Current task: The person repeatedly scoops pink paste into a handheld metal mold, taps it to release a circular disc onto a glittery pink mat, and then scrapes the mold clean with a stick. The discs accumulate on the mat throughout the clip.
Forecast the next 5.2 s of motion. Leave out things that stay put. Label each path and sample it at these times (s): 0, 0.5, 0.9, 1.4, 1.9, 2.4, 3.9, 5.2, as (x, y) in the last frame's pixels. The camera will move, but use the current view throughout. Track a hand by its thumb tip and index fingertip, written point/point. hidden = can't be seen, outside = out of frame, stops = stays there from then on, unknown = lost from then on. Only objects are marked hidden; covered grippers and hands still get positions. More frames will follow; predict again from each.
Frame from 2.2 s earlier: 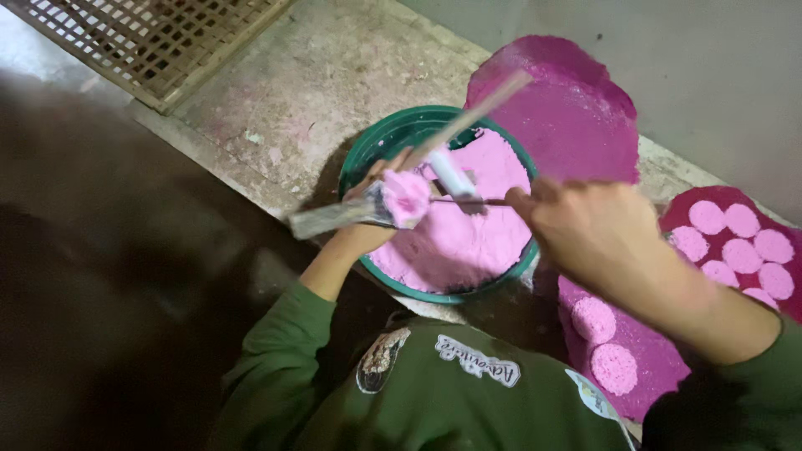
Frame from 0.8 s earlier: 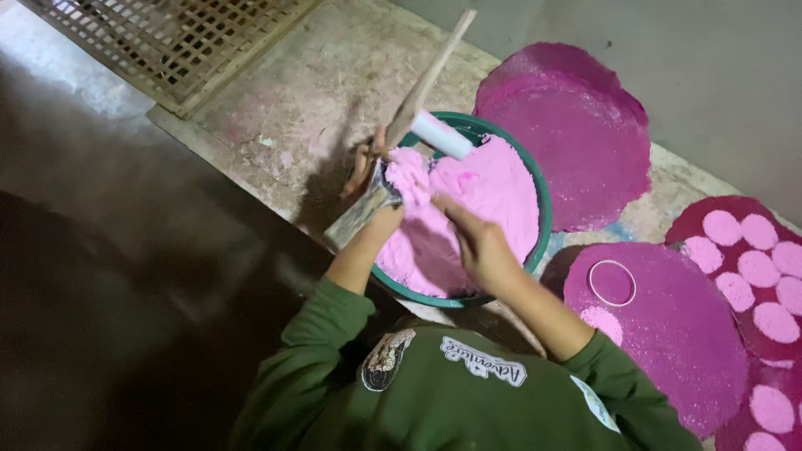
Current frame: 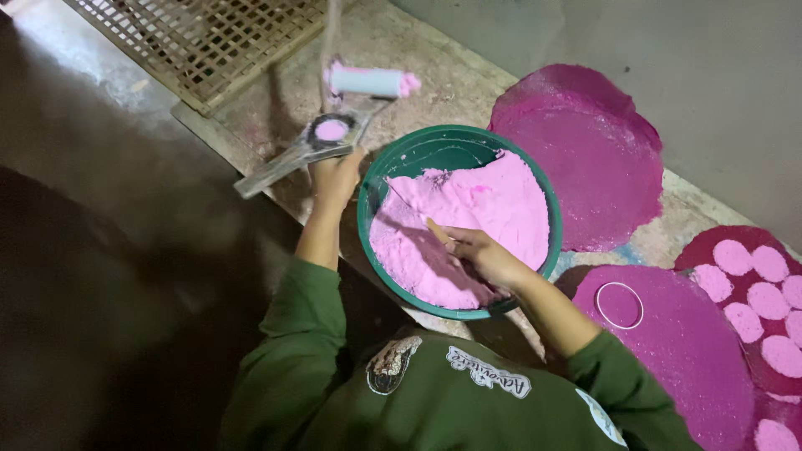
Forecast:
wooden hand press with brass cylinder: (332, 123) (487, 248) (494, 341) (651, 369) outside outside (615, 330) (610, 307)
thin knife-like scraping stick: (424, 219) (421, 227) (418, 235) stops
white plastic ring: (619, 306) (619, 306) (619, 306) (619, 306) (619, 306) (599, 337) (584, 343) (584, 343)
round glittery purple-pink mat: (670, 351) (670, 351) (670, 351) (661, 360) (624, 348) (643, 349) stops
left hand: (360, 150)/(357, 150) (465, 286)/(476, 265) (488, 340)/(505, 324) (596, 322)/(615, 278) (535, 329)/(536, 303) (552, 358)/(565, 348) (558, 252)/(573, 255) (574, 227)/(595, 231)
right hand: (450, 245)/(433, 229) (575, 225)/(609, 144) (522, 367)/(531, 348) outside/(614, 427) outside outside (663, 377)/(657, 414) (642, 358)/(626, 350)

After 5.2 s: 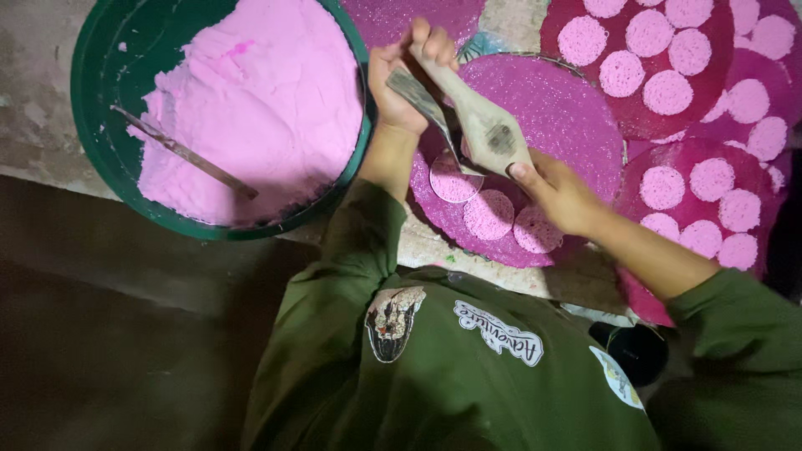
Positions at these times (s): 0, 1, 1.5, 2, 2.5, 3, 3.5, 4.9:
wooden hand press with brass cylinder: (474, 125) (683, 234) (669, 228) (568, 185) (476, 145) (493, 141) (472, 146) (662, 215)
white plastic ring: (456, 177) (456, 177) (455, 151) (460, 173) (460, 174) (460, 174) (460, 174) (465, 153)
left hand: (398, 44)/(423, 39) (446, 105)/(427, 53) (443, 184)/(450, 174) (477, 176)/(468, 127) (376, 56)/(403, 84) (410, 58)/(424, 84) (392, 66)/(406, 90) (453, 183)/(467, 106)
right hand: (518, 167)/(512, 160) (673, 303)/(642, 250) (655, 298)/(623, 249) (588, 248)/(561, 239) (514, 172)/(526, 197) (521, 172)/(540, 174) (505, 173)/(514, 187) (662, 284)/(621, 247)

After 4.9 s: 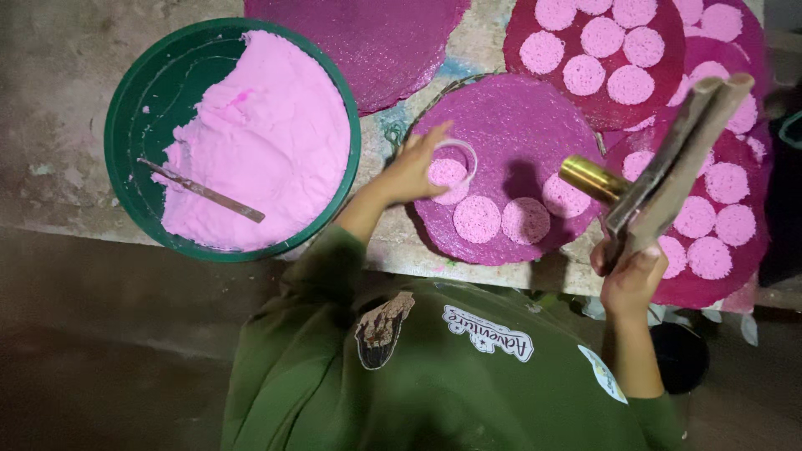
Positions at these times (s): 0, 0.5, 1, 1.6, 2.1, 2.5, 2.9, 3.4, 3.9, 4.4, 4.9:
wooden hand press with brass cylinder: (645, 194) (460, 243) (370, 336) (178, 162) (175, 158) (194, 161) (193, 162) (159, 157) (249, 148) (255, 151) (263, 153)
thin knife-like scraping stick: (202, 190) (202, 190) (202, 190) (202, 190) (276, 140) (288, 118) (269, 136) (299, 184) (300, 120) (248, 156) (290, 149)
white plastic ring: (452, 164) (458, 125) stops
left hand: (448, 195)/(449, 124) (475, 256)/(480, 248) (337, 318)/(350, 304) (215, 200)/(228, 192) (212, 165)/(210, 166) (232, 165)/(229, 164) (235, 165)/(227, 160) (201, 155)/(182, 145) (270, 162)/(218, 111) (270, 169)/(257, 149) (280, 163)/(251, 126)
right hand: (657, 258)/(616, 231) (516, 299)/(548, 262) (431, 344)/(452, 303) (218, 118)/(196, 50) (287, 134)/(298, 100) (315, 117)/(314, 113) (294, 138)/(279, 132) (314, 192)/(291, 184) (333, 115)/(336, 115) (322, 133)/(306, 126) (265, 173)/(259, 160)

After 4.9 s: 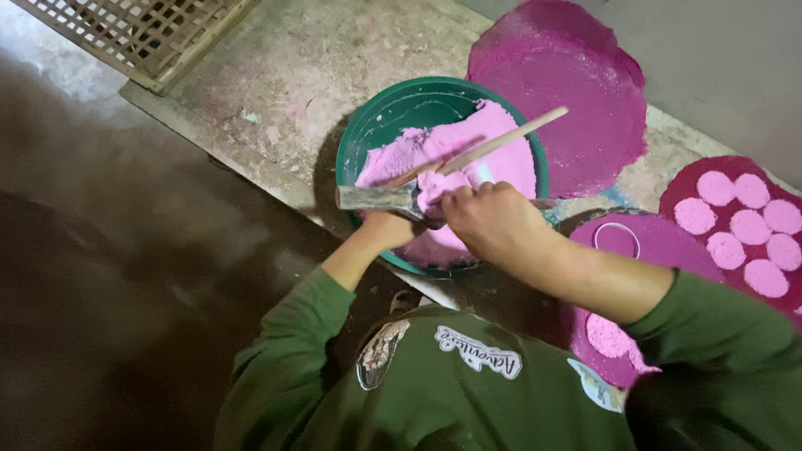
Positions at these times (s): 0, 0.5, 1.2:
wooden hand press with brass cylinder: (432, 188) (425, 186) (413, 178)
thin knife-like scraping stick: (501, 203) (506, 206) (461, 191)
left hand: (441, 202)/(436, 164) (435, 196)/(428, 152) (412, 181)/(401, 144)
right hand: (464, 210)/(462, 198) (466, 204)/(462, 194) (493, 208)/(489, 193)

